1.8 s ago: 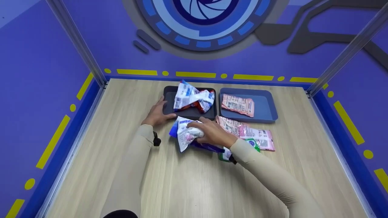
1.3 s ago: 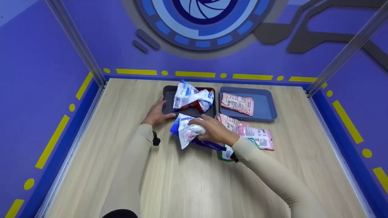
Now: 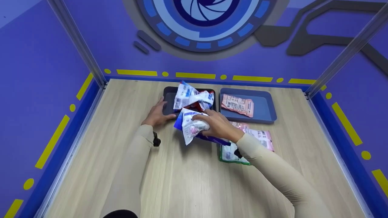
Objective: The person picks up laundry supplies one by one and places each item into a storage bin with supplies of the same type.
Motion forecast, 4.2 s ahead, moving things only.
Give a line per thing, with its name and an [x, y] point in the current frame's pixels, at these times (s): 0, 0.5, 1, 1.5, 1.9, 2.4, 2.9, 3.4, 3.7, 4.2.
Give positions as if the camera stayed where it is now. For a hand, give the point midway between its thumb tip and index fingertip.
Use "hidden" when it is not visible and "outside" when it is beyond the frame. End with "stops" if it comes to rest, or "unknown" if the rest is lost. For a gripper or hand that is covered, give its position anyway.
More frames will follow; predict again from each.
white and blue laundry pouch: [196, 127] [197, 124] [197, 122] [197, 120] [197, 117] [196, 112] [195, 110] [193, 106] [192, 104] [191, 101]
right hand: [199, 128] [200, 126] [200, 123] [199, 121] [198, 119] [198, 115] [197, 111] [196, 105] [194, 103] [194, 100]

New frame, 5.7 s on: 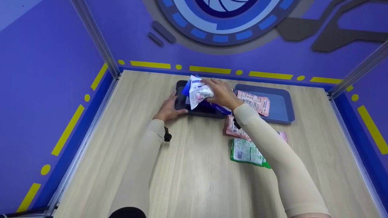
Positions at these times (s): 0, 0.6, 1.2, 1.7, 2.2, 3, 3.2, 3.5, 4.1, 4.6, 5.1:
right hand: [205, 93] [205, 91] [205, 91] [205, 92] [204, 93] [204, 95] [203, 95] [202, 96] [203, 96] [206, 96] [211, 98]

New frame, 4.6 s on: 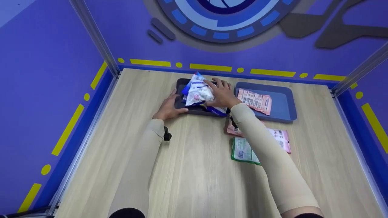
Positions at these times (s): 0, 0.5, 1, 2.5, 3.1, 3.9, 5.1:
right hand: [206, 95] [212, 97] [220, 104] [241, 127] [244, 136] [247, 144] unknown

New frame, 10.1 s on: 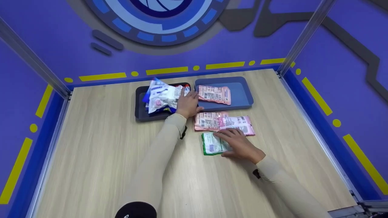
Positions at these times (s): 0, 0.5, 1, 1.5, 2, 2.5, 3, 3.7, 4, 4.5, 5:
green and white laundry pouch: [221, 144] [221, 145] [222, 145] [222, 145] [222, 145] [222, 144] [224, 142] [225, 134] [227, 130] [229, 127] [230, 124]
right hand: [219, 147] [219, 148] [219, 149] [219, 149] [219, 149] [220, 149] [222, 147] [224, 139] [226, 134] [227, 130] [228, 127]

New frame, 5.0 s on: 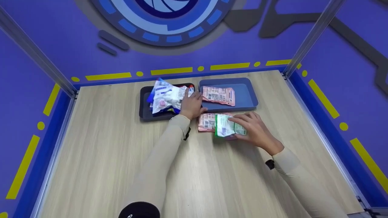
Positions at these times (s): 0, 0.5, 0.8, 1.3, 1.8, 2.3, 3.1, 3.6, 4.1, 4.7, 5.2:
green and white laundry pouch: [234, 125] [234, 122] [235, 120] [235, 116] [235, 112] [235, 108] [236, 101] [236, 96] [236, 94] [238, 91] [238, 88]
right hand: [232, 129] [233, 126] [233, 124] [234, 120] [234, 116] [235, 112] [236, 106] [236, 101] [235, 99] [238, 96] [239, 92]

